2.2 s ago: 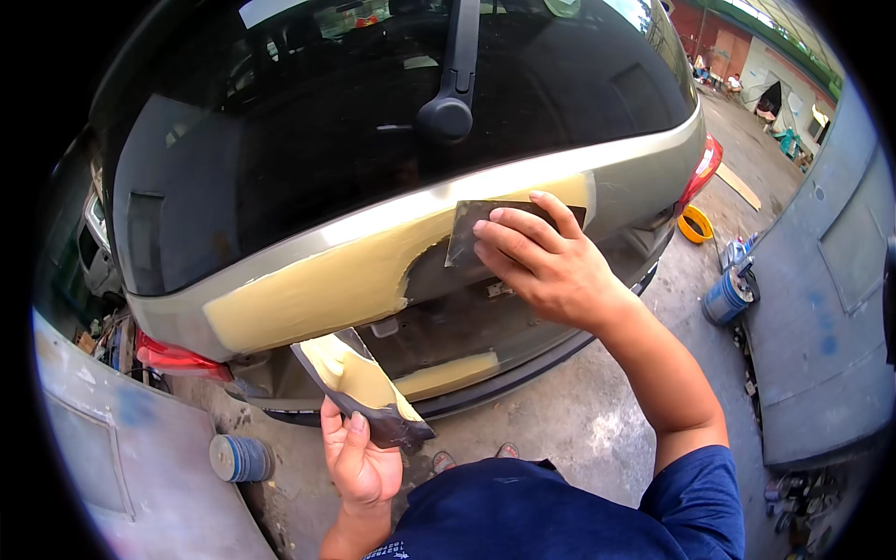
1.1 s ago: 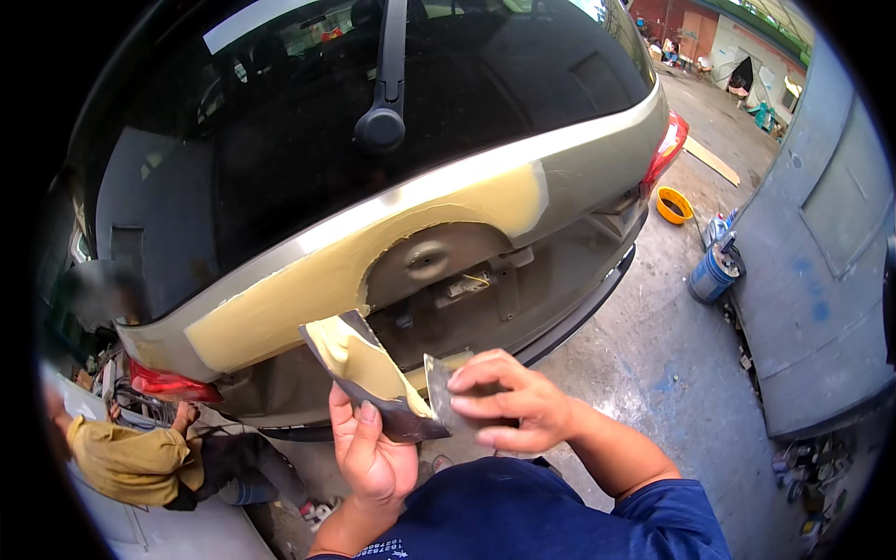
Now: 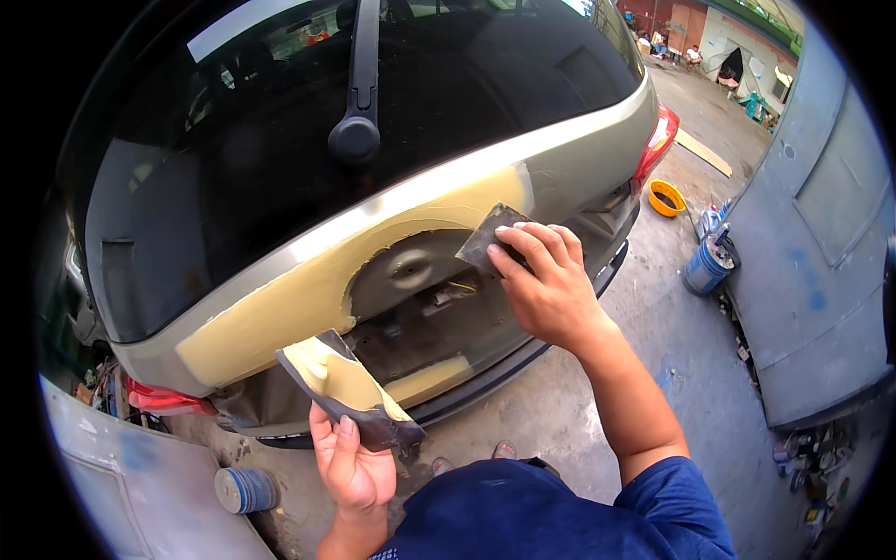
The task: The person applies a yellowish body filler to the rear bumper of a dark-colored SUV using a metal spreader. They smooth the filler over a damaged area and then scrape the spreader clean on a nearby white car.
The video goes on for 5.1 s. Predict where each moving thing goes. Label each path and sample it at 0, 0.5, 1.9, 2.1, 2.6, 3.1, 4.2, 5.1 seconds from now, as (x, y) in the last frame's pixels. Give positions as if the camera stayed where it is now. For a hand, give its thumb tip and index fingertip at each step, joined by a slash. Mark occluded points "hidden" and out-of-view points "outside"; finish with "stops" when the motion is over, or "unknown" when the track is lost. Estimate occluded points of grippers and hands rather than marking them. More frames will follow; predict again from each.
dark metal spreader blade: (501, 246) (455, 359) (511, 277) (450, 428) (410, 366) (293, 377) (277, 383) (270, 383)
metal plate with yellow filler: (347, 391) (342, 388) (346, 394) (358, 387) (358, 422) (298, 446) (279, 451) (272, 448)
left hand: (350, 425)/(328, 381) (346, 425)/(320, 383) (349, 428)/(325, 387) (364, 422)/(343, 383) (347, 445)/(345, 401) (287, 462)/(293, 424) (273, 464)/(262, 424) (271, 463)/(258, 423)
right hand: (519, 276)/(502, 251) (482, 387)/(461, 366) (528, 316)/(517, 288) (475, 465)/(447, 439) (451, 369)/(400, 340) (428, 299)/(443, 261) (339, 321)/(357, 300) (339, 367)/(353, 354)

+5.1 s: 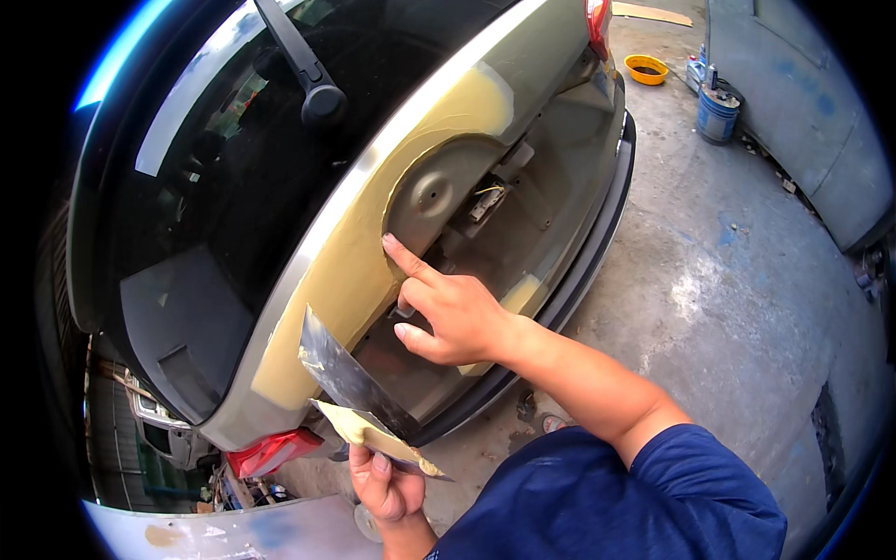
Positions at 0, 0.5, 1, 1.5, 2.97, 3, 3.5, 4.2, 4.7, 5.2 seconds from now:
dark metal spreader blade: (350, 375) (349, 379) (350, 377) (373, 374) (391, 495) (385, 499) (407, 444) (372, 395) (350, 384) (355, 383)
metal plate with yellow filler: (375, 438) (376, 442) (379, 439) (398, 440) (396, 470) (392, 476) (367, 460) (248, 438) (244, 430) (245, 428)
left hand: (380, 455)/(353, 420) (380, 458)/(352, 425) (380, 455)/(354, 422) (399, 464)/(382, 424) (382, 478)/(383, 454) (376, 480)/(377, 455) (363, 477)/(352, 444) (251, 456)/(230, 440) (242, 447)/(224, 431) (243, 447)/(225, 428)
right hand: (408, 325)/(416, 306) (406, 333)/(417, 314) (447, 346)/(459, 329) (455, 354)/(460, 337) (419, 504)/(385, 497) (416, 508)/(377, 508) (422, 471)/(404, 453) (386, 416)/(368, 403) (358, 399)/(336, 395) (362, 400)/(340, 394)

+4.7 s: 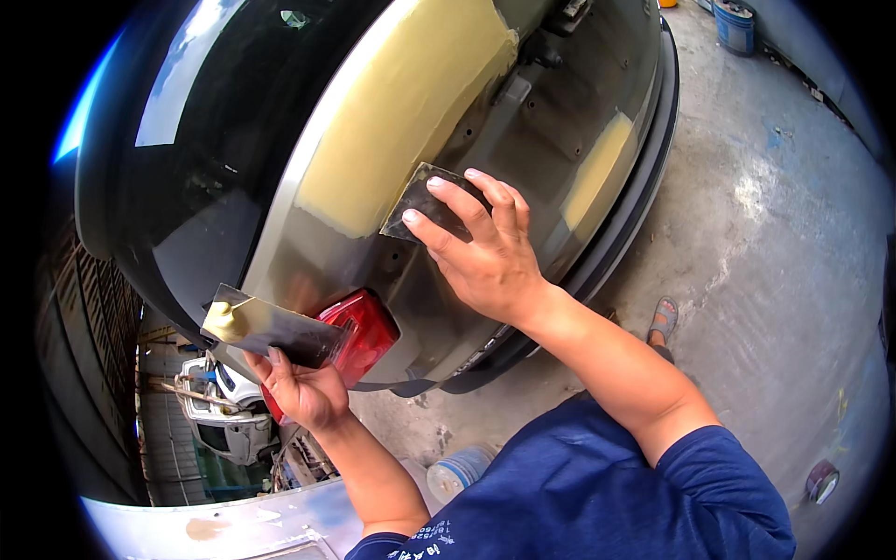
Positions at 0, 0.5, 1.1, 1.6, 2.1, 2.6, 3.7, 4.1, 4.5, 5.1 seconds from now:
dark metal spreader blade: (437, 211) (443, 215) (444, 201) (454, 176) (464, 154) (480, 131) (498, 120) (490, 120) (472, 143) (495, 222)
metal plate with yellow filler: (274, 329) (276, 326) (275, 328) (274, 330) (274, 331) (275, 329) (271, 330) (272, 331) (272, 331) (365, 300)
right hand: (447, 243)/(417, 224) (451, 248)/(423, 228) (454, 243)/(428, 217) (460, 217)/(439, 189) (471, 195)/(448, 171) (487, 172)/(464, 138) (503, 161)/(480, 125) (494, 161)/(471, 125) (479, 182)/(454, 152) (506, 270)/(484, 227)

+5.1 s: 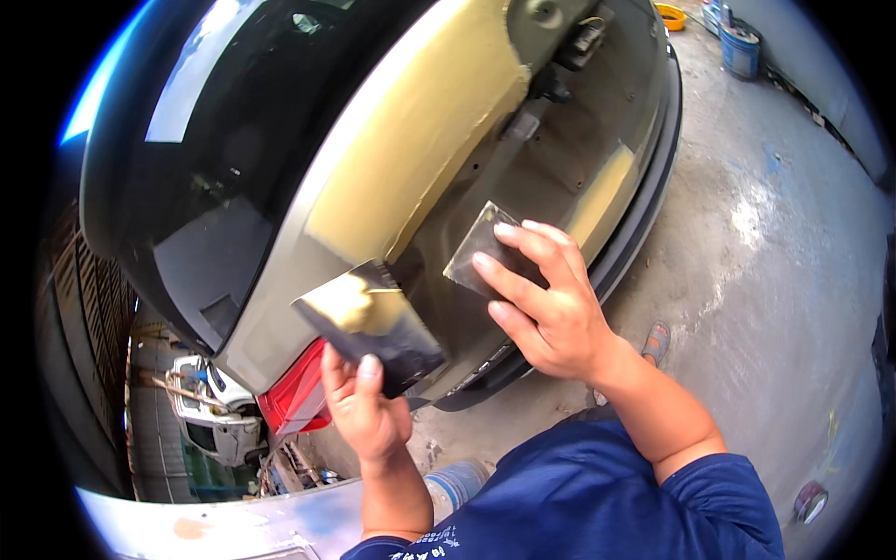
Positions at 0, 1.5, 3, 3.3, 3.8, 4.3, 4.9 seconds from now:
dark metal spreader blade: (498, 259) (535, 124) (549, 107) (545, 109) (529, 119) (514, 145) (499, 167)
metal plate with yellow filler: (371, 325) (266, 324) (270, 324) stops
left hand: (371, 363)/(340, 321) (273, 354)/(240, 324) stops
right hand: (506, 304)/(488, 265) (540, 168)/(525, 130) (556, 143)/(538, 109) (553, 149)/(535, 112) (531, 159)/(518, 128) (517, 183)/(504, 150) (505, 205)/(489, 175)

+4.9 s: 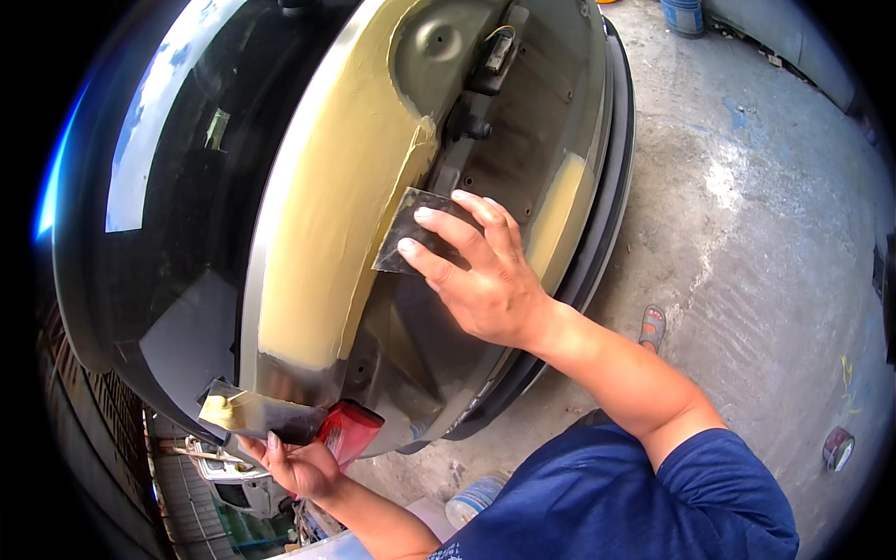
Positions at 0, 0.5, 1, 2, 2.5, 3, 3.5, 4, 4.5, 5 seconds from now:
dark metal spreader blade: (427, 235) (413, 254) (404, 270) (414, 307) (386, 322) (403, 459) (398, 290) (415, 291) (426, 282) (416, 238)
metal plate with yellow filler: (260, 414) (262, 413) (262, 411) (299, 451) (306, 460) (325, 441) (323, 446) (327, 436) (331, 423) (339, 427)
left hand: (274, 446)/(238, 420) (271, 445)/(238, 421) (274, 441)/(240, 417) (314, 484)/(272, 453) (318, 489)/(282, 463) (344, 473)/(302, 437) (331, 477)/(290, 443) (338, 466)/(294, 430) (343, 460)/(299, 421) (349, 461)/(305, 422)
right hand: (444, 272)/(415, 251) (429, 288)/(399, 269) (424, 305)/(391, 289) (431, 342)/(402, 321) (408, 347)/(372, 339) (448, 489)/(410, 470) (417, 321)/(387, 307) (430, 323)/(401, 308) (447, 322)/(422, 289) (435, 273)/(401, 249)

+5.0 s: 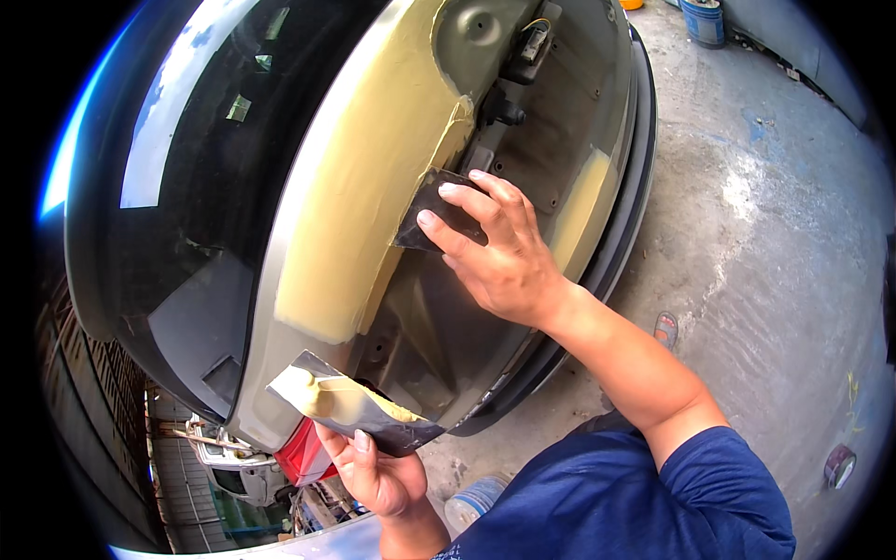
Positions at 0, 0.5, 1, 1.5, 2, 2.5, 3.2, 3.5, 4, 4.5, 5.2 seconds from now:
dark metal spreader blade: (447, 214) (465, 403) (467, 168) (484, 307) (484, 140) (502, 177) (531, 186) (428, 278) (400, 306) (383, 309) (348, 328)
metal plate with yellow filler: (351, 405) (367, 376) (361, 376) (382, 345) (368, 346) (376, 325) (463, 328) (459, 347) (427, 373) (411, 377) (377, 397)
left hand: (360, 441)/(316, 398) (375, 412)/(335, 368) (368, 413)/(324, 366) (383, 384)/(343, 335) (375, 384)/(328, 337) (379, 364)/(338, 316) (455, 364)/(430, 295) (454, 372)/(436, 316) (436, 402)/(416, 345) (422, 405)/(394, 343) (402, 422)/(363, 359)
right hand: (462, 253)/(432, 223) (518, 444)/(467, 412) (478, 214)/(458, 175) (517, 346)/(487, 295) (503, 189)/(487, 146) (520, 233)/(505, 189) (584, 183)/(511, 180) (504, 163)/(478, 131) (480, 170)/(463, 114) (468, 205)/(465, 131) (439, 245)/(453, 159)

